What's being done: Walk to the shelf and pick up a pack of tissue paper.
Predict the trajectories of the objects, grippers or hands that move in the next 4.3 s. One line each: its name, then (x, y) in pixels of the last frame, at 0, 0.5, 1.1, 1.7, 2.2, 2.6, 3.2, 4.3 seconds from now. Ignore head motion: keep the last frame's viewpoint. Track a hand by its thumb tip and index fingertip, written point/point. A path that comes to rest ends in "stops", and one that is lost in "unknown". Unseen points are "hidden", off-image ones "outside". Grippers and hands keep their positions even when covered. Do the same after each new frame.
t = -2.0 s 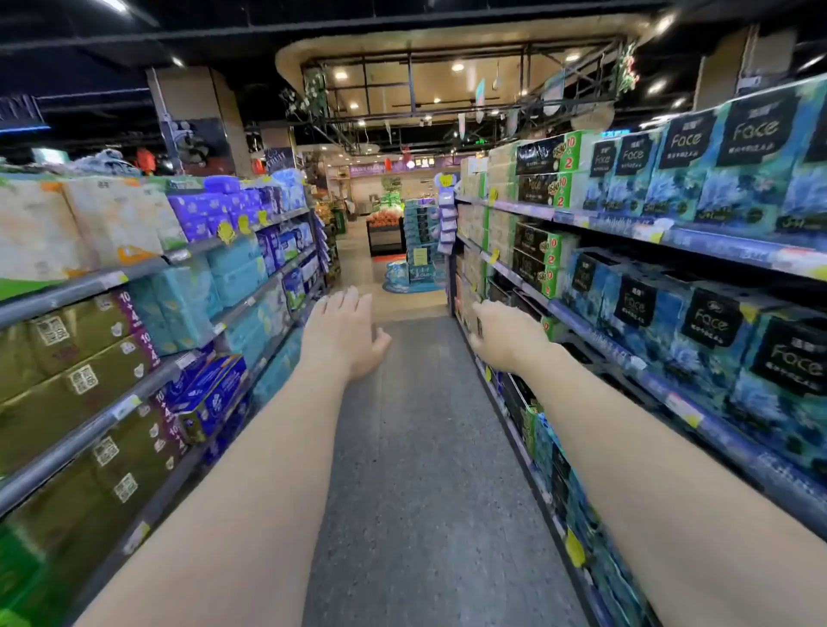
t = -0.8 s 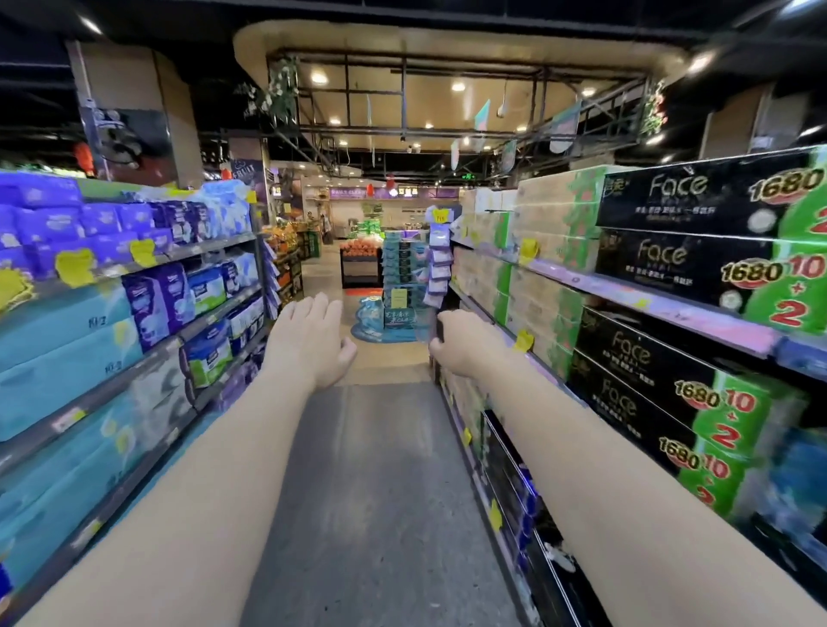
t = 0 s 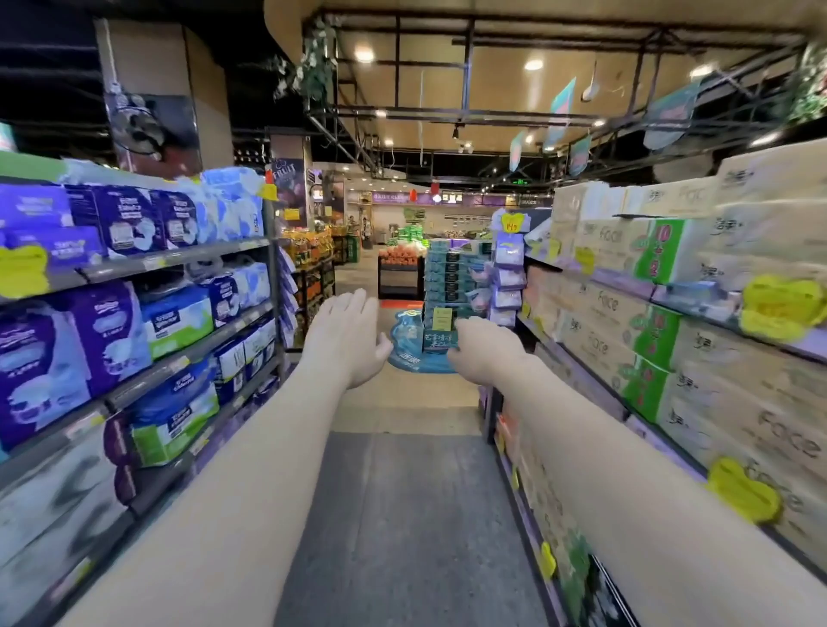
left hand: (383, 334)/(369, 309) (397, 276)/(393, 264) (408, 257)/(405, 251) (409, 252)/(408, 249) (429, 260)/(431, 257) (444, 260)/(446, 258) (462, 259)/(466, 258) (476, 259)/(481, 256)
right hand: (450, 348)/(461, 346) (433, 285)/(442, 284) (438, 259)/(444, 261) (435, 257)/(440, 258) (457, 259)/(461, 254) (471, 260)/(479, 263) (478, 266)/(488, 265) (478, 268)/(491, 265)

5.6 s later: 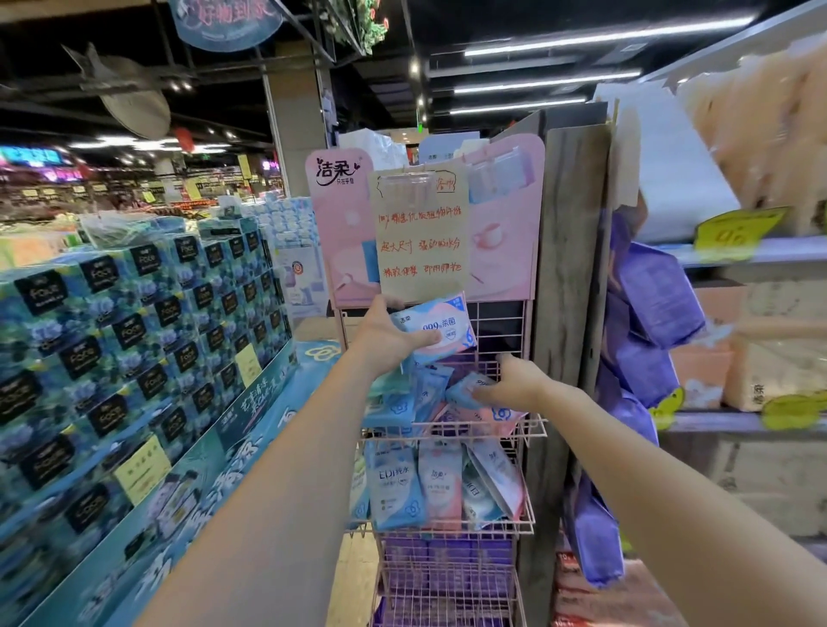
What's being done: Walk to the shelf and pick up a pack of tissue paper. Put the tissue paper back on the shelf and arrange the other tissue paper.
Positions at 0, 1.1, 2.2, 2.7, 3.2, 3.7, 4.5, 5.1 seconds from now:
blue and pink 99.9% wipes pack: (434, 327) (456, 327) (499, 358) (504, 357) (504, 359) (497, 353) (509, 359) (509, 359)
blue and pink 99.9% wipes pack: (485, 398) (504, 392) (516, 407) stops
teal wipes pack: (392, 380) (392, 380) (392, 380) (392, 380) (392, 380) (392, 380) (378, 372) (348, 347)
left hand: (436, 337)/(403, 308) (464, 333)/(429, 316) (500, 344)/(480, 364) (510, 352)/(489, 367) (511, 347)/(490, 367) (471, 333)/(454, 319) (365, 358)/(352, 374) (351, 349)/(340, 345)
right hand: (474, 393)/(497, 378) (490, 390)/(520, 371) (519, 341)/(518, 347) (514, 350)/(525, 345) (521, 348)/(532, 345) (494, 345)/(493, 318) (382, 365)/(395, 367) (411, 360)/(414, 346)

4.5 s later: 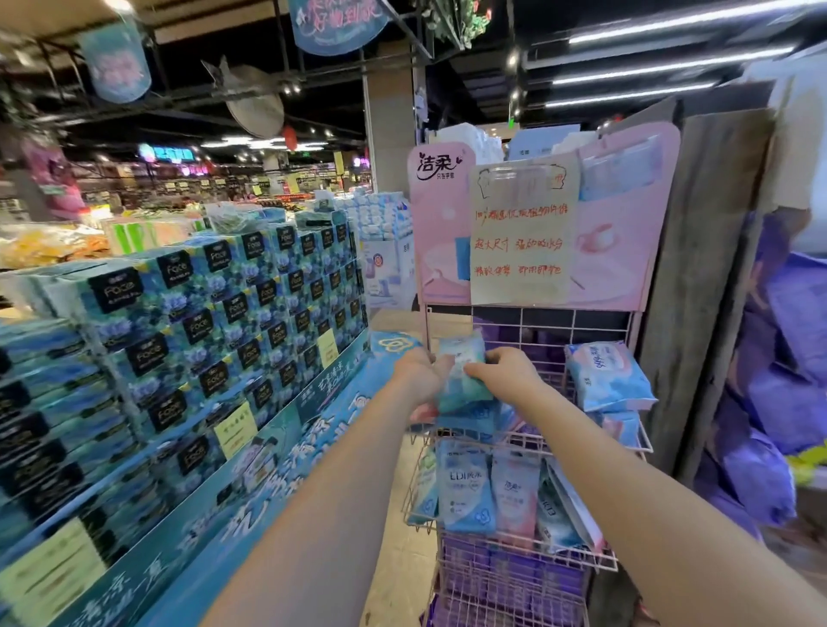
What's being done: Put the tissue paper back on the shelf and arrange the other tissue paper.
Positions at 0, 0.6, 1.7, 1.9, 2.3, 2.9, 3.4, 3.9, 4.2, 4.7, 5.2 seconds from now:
teal wipes pack: (460, 372) (429, 344) (418, 342) (415, 334) (405, 331) (398, 324) hidden hidden hidden hidden hidden
green and blue wipes pack: hidden hidden (462, 337) (450, 334) (437, 335) (425, 340) (418, 331) (420, 344) (416, 339) (409, 345) (410, 349)
blue EDI wipes pack: (472, 416) (472, 416) (472, 416) (472, 416) (472, 416) (472, 416) (472, 398) (487, 385) (503, 368) (471, 382) (469, 379)
blue EDI wipes pack: hidden hidden hidden hidden hidden hidden hidden hidden (468, 397) (469, 384) (470, 370)
left hand: (448, 356)/(433, 371) (435, 346)/(423, 340) (423, 344)/(408, 335) (429, 341)/(416, 328) (431, 341)/(421, 325) (428, 339)/(429, 330) (412, 333)/(411, 319) (417, 344)/(416, 329) (413, 340)/(415, 326) (404, 346)/(409, 331) (405, 352)/(407, 338)
right hand: (466, 365)/(477, 369) (497, 364)/(500, 349) (464, 352)/(495, 333) (444, 357)/(476, 341) (420, 356)/(460, 330) (430, 365)/(442, 324) (461, 393)/(495, 401) (485, 393)/(516, 373) (506, 376)/(522, 365) (478, 391)/(497, 373) (473, 380)/(493, 367)

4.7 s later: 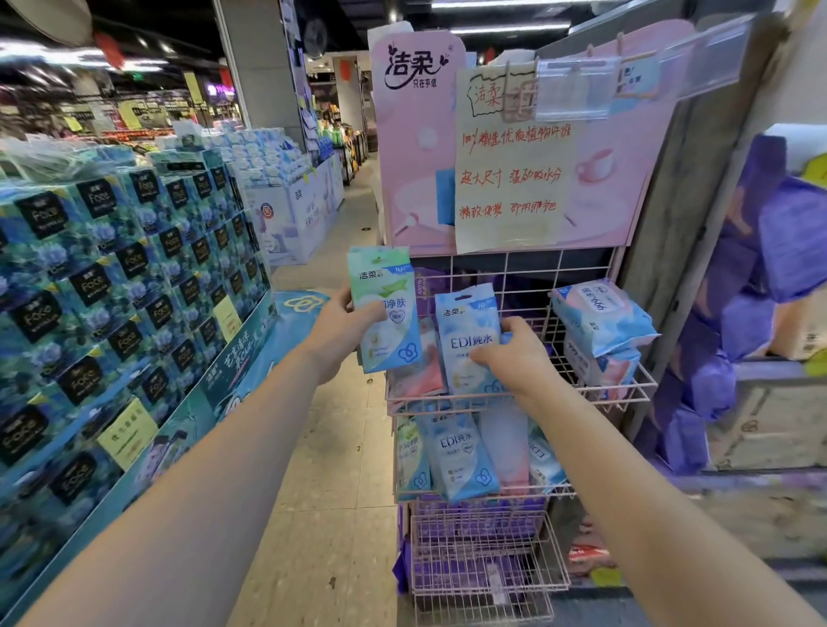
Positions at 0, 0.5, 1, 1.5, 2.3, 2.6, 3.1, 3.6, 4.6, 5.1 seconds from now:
green and blue wipes pack: (386, 310) (389, 315) (397, 308) (404, 316) (389, 305) (377, 299) (380, 300) (381, 302) (380, 301) hidden
blue EDI wipes pack: (470, 344) (469, 341) (523, 251) (463, 279) (433, 317) (423, 313) (424, 316) (423, 317) (414, 321) hidden
blue EDI wipes pack: (465, 346) (468, 331) (472, 315) (452, 361) hidden hidden hidden hidden hidden hidden
blue EDI wipes pack: hidden hidden (508, 364) (508, 364) (508, 364) (508, 364) (516, 322) (522, 268) (480, 308) (446, 337)
left hand: (380, 313)/(382, 293) (383, 319)/(379, 301) (391, 312)/(387, 296) (420, 326)/(407, 303) (449, 328)/(418, 309) (433, 324)/(403, 304) (437, 327)/(400, 305) (433, 325)/(408, 308) (438, 334)/(404, 310) (437, 342)/(412, 310)
right hand: (473, 351)/(489, 328) (467, 341)/(486, 322) (519, 255)/(530, 234) (462, 288)/(470, 263) (437, 323)/(433, 296) (518, 339)/(525, 326) (496, 325)/(508, 302) (497, 280)/(507, 249) (461, 306)/(467, 287) (464, 329)/(449, 302)

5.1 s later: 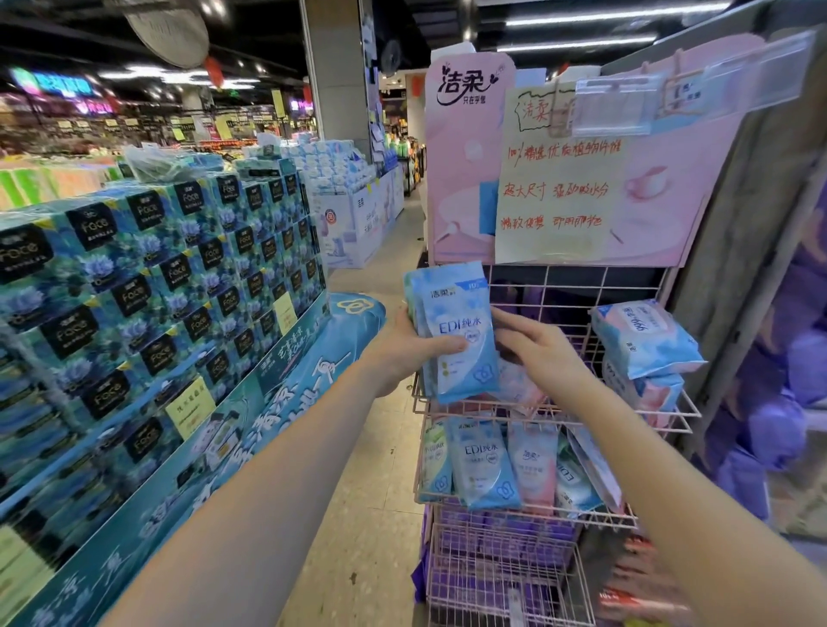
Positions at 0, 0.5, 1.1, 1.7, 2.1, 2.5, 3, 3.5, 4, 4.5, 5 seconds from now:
blue EDI wipes pack: (459, 331) (438, 304) (394, 296) (377, 300) (380, 299) (379, 301) (380, 306) (387, 308) (386, 304) (426, 308) (502, 313)
pink wipes pack: (519, 387) (507, 366) (469, 367) (462, 366) (462, 360) (461, 357) (442, 329) (449, 332) (454, 328) hidden hidden
pink wipes pack: (460, 394) (460, 394) hidden hidden hidden (449, 332) hidden hidden hidden hidden hidden
left hand: (466, 346)/(446, 315) (442, 320)/(434, 298) (406, 311)/(393, 290) (401, 315)/(396, 295) (405, 315)/(404, 297) (401, 318)/(393, 296) (397, 320)/(390, 298) (401, 322)/(389, 301) (400, 319)/(387, 295) (441, 322)/(435, 298) (492, 303)/(452, 293)
right hand: (496, 337)/(483, 310) (520, 382)/(523, 362) (474, 375)/(485, 368) (461, 372)/(463, 371) (456, 368)/(461, 361) (469, 375)/(466, 342) (457, 354)/(449, 308) (469, 351)/(473, 323) (480, 334)/(483, 335) (487, 287)/(483, 284) (504, 303)/(494, 295)

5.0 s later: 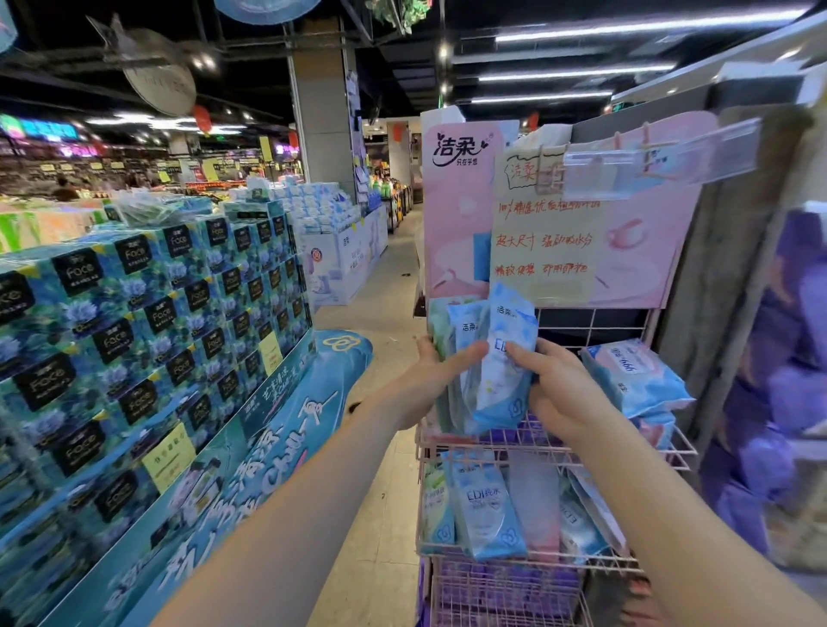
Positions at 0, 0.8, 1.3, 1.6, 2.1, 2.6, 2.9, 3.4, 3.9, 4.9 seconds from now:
blue and pink 99.9% wipes pack: (636, 376) (636, 376) (636, 376) (636, 376) (636, 376) (636, 376) (636, 376) (636, 376) (636, 376) (608, 430)
blue and pink 99.9% wipes pack: (653, 429) (653, 429) (653, 429) (653, 429) (653, 429) (653, 429) (653, 429) (653, 429) (653, 429) (552, 413)
green and blue wipes pack: (439, 349) hidden hidden hidden hidden hidden (440, 356) (428, 334) (523, 343) (525, 330)
blue EDI wipes pack: (468, 349) (465, 364) (464, 372) (447, 360) (428, 368) (455, 368) (483, 358) (506, 394) (502, 426) (502, 426)
blue EDI wipes pack: (504, 358) (497, 389) (538, 356) (557, 330) (500, 393) (511, 430) (511, 430) hidden hidden hidden
left hand: (493, 349)/(450, 336) (462, 340)/(501, 358) (459, 344)/(458, 349) (428, 328)/(429, 345) (414, 334)/(414, 349) (442, 333)/(438, 340) (453, 336)/(469, 343) (423, 328)/(420, 319) (521, 332)/(506, 320) (517, 317)/(497, 308)
right hand: (503, 348)/(493, 339) (500, 385)/(494, 364) (537, 349)/(537, 330) (553, 326)/(555, 308) (495, 393)/(500, 363) (466, 364)/(482, 353) (485, 370)/(499, 353) (507, 406)/(528, 389) (547, 347)/(552, 295) (535, 418)/(565, 407)

